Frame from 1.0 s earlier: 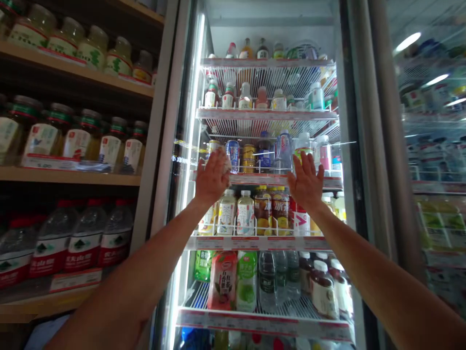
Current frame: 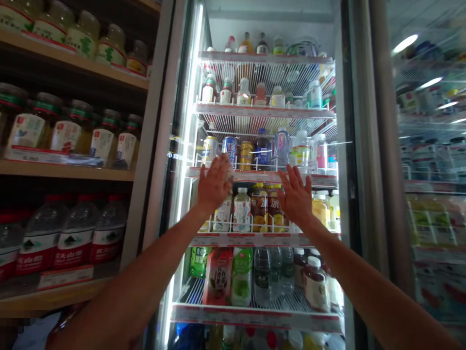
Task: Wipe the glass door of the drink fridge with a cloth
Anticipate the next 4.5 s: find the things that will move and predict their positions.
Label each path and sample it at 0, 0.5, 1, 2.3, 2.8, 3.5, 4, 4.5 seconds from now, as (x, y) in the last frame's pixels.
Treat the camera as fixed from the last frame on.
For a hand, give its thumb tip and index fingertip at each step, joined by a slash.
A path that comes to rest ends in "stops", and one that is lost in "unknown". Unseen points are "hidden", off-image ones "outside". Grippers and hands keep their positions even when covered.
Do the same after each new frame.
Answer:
small pale wiping cloth: (228, 173) (213, 174) (223, 185) (242, 198) (242, 204) (213, 200) (236, 230) (240, 250)
left hand: (230, 179)/(230, 163) (218, 185)/(217, 168) (227, 191)/(226, 173) (239, 206)/(243, 189) (241, 215)/(244, 198) (219, 214)/(216, 195) (233, 241)/(235, 222) (235, 261)/(240, 243)
right hand: (277, 187)/(277, 170) (280, 189)/(279, 172) (280, 189)/(279, 173) (281, 189)/(280, 173) (282, 189)/(280, 173) (275, 211)/(276, 192) (272, 221)/(269, 202) (259, 242)/(259, 222)

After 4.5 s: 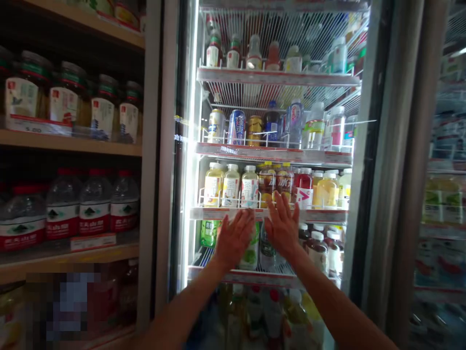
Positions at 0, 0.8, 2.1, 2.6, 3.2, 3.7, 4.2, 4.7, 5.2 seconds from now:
small pale wiping cloth: (250, 223) (211, 227) (235, 223) (269, 252) (276, 222) (277, 199) (291, 196) (302, 186) (292, 226)
left hand: (245, 232)/(250, 216) (213, 240)/(211, 223) (233, 241)/(241, 228) (259, 258)/(271, 252) (268, 237)/(281, 228) (274, 221)/(284, 206) (290, 217)/(297, 201) (297, 207)/(309, 191) (284, 234)/(281, 205)
right hand: (268, 216)/(270, 197) (276, 230)/(279, 212) (280, 240)/(280, 222) (293, 241)/(295, 225) (296, 241)/(297, 226) (315, 242)/(321, 225) (329, 250)/(336, 233) (332, 252)/(337, 234) (288, 229)/(289, 211)

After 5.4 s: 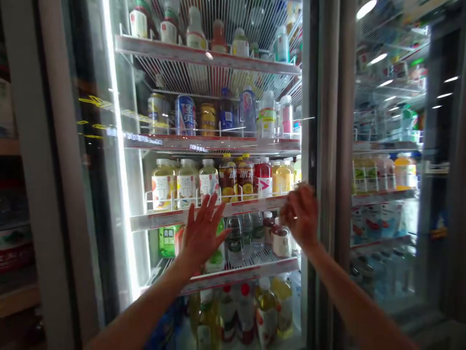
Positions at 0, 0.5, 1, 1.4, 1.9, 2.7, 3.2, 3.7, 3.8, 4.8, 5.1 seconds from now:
small pale wiping cloth: (297, 195) (296, 191) (303, 199) (302, 175) (300, 159) (285, 129) (271, 120) (259, 118) (271, 123) (302, 188) (296, 241)
left hand: (228, 228)/(225, 203) (231, 227)/(225, 202) (232, 227)/(226, 202) (230, 226)/(225, 202) (191, 190)/(179, 165) (181, 172)/(165, 146) (181, 172)/(166, 148) (181, 174)/(168, 151) (181, 174)/(168, 151) (220, 232)/(215, 210) (220, 246)/(216, 223)
right hand: (289, 208)/(287, 195) (279, 208)/(284, 190) (294, 202)/(304, 183) (287, 182)/(291, 163) (295, 160)/(301, 141) (278, 135)/(277, 117) (266, 125)/(261, 107) (250, 141)/(241, 120) (261, 139)/(260, 118) (298, 194)/(306, 175) (291, 255)/(291, 241)

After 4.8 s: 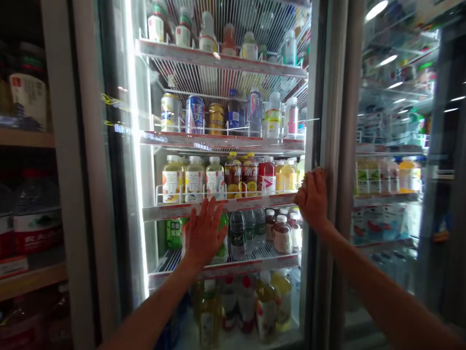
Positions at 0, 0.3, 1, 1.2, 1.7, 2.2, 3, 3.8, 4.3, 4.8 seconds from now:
small pale wiping cloth: (305, 186) (297, 236) (270, 186) (245, 243) (239, 232) (268, 187) (295, 224) (291, 165) (300, 146) (273, 142)
left hand: (226, 224)/(223, 203) (226, 237)/(223, 215) (221, 235)/(218, 215) (220, 237)/(218, 217) (207, 230)/(202, 210) (205, 230)/(201, 210) unknown
right hand: (301, 191)/(309, 173) (292, 249)/(293, 235) (265, 205)/(267, 187) (251, 256)/(235, 248) (247, 240)/(231, 233) (260, 205)/(257, 187) (290, 229)/(299, 213) (277, 177)/(277, 156) (283, 158)/(285, 138) unknown

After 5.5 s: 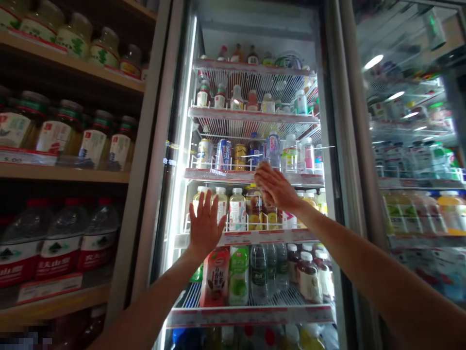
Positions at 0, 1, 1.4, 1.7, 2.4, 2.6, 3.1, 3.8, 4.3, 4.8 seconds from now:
small pale wiping cloth: (261, 174) (193, 160) (204, 167) (237, 175) (217, 164) (262, 225) (209, 271) (214, 264) (255, 281) (263, 311)
left hand: (224, 214)/(219, 195) (205, 172)/(208, 164) (211, 180)/(214, 164) (237, 193)/(239, 177) (228, 183)/(236, 165) (247, 233)/(264, 227) (202, 275)/(218, 274) (199, 284)/(214, 275) (242, 296)/(256, 288) (249, 322)/(264, 315)
right hand: (265, 186)/(256, 174) (269, 192)/(270, 173) (273, 194)/(271, 176) (274, 193)/(270, 178) (274, 193)/(269, 179) (274, 193)/(270, 180) (274, 194)/(270, 179) (274, 226)/(270, 208) (287, 267)/(285, 248) (288, 289)/(284, 267)

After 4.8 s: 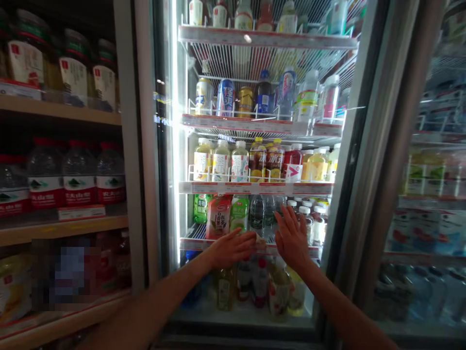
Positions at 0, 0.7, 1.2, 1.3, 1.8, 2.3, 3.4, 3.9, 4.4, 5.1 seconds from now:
small pale wiping cloth: (255, 243) (251, 186) (202, 177) (241, 202) (224, 209) (203, 199) (190, 148) (187, 134) (240, 144) (256, 138)
left hand: (242, 249)/(255, 245) (244, 205)/(256, 194) (214, 193)/(214, 177) (235, 211)/(246, 199) (222, 225)/(229, 212) (206, 209)/(208, 195) (202, 163)/(200, 148) (200, 150)/(196, 134) (232, 157)/(243, 142) (256, 159)/(259, 131)
right hand: (279, 229)/(277, 210) (282, 229)/(283, 212) (270, 223)/(272, 204) (262, 214)/(262, 195) (262, 214)/(262, 196) (261, 216)/(263, 198) (263, 216)/(264, 198) (263, 216)/(264, 198) (264, 217)/(264, 199) (277, 173)/(280, 151)

